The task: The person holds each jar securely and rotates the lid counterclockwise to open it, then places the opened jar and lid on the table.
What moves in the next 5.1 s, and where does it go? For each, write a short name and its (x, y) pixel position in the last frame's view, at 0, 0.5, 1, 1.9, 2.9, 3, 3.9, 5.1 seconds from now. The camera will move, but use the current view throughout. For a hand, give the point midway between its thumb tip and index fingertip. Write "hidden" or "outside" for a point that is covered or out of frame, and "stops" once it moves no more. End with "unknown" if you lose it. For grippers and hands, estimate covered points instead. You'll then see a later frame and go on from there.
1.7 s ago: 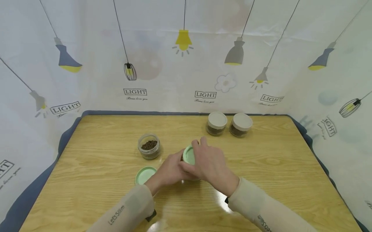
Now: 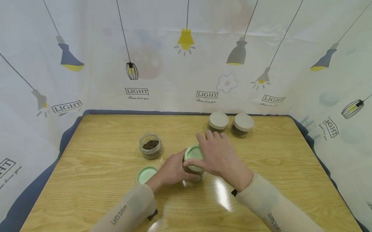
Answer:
right hand: (192, 151) (191, 155) (190, 158) (193, 152) (192, 157) (192, 158) (190, 154) (190, 156)

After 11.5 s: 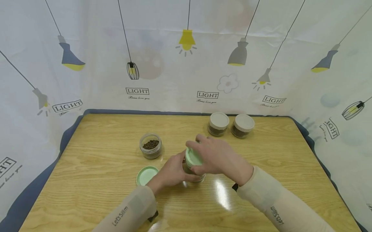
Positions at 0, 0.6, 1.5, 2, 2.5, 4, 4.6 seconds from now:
tall clear jar of coffee beans: (194, 168) (193, 168) (193, 166) (192, 162) (191, 148) (187, 142) (187, 142)
mint green screw lid: (196, 156) (197, 156) (201, 156) (205, 160) (205, 166) (202, 175) (200, 174)
left hand: (199, 162) (199, 163) (199, 162) (199, 157) (193, 146) (187, 138) (177, 140)
right hand: (190, 155) (190, 154) (194, 154) (197, 157) (196, 163) (195, 173) (193, 173)

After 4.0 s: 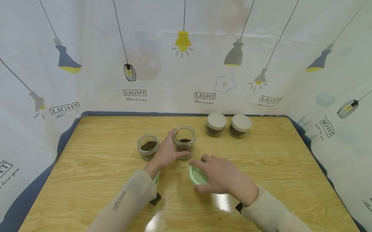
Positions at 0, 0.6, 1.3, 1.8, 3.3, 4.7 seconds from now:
mint green screw lid: (200, 175) (198, 174) (192, 176) (184, 177) (185, 179) hidden
left hand: (185, 138) (174, 141) (166, 146) (163, 147) (167, 150) (211, 159)
right hand: (192, 173) (191, 173) (189, 172) (182, 174) (184, 176) (226, 166)

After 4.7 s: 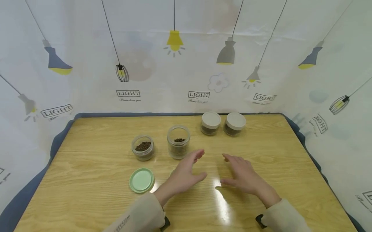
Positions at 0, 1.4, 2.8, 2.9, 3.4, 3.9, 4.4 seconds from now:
short jar with beige lid: (210, 123) (210, 123) (214, 132) (215, 134) (216, 150) (215, 163) (214, 167)
left hand: (205, 158) (208, 125) (214, 130) (215, 132) (216, 147) (216, 161) (215, 164)
right hand: (220, 164) (233, 160) (234, 155) (234, 153) (231, 147) (223, 151) (213, 160)

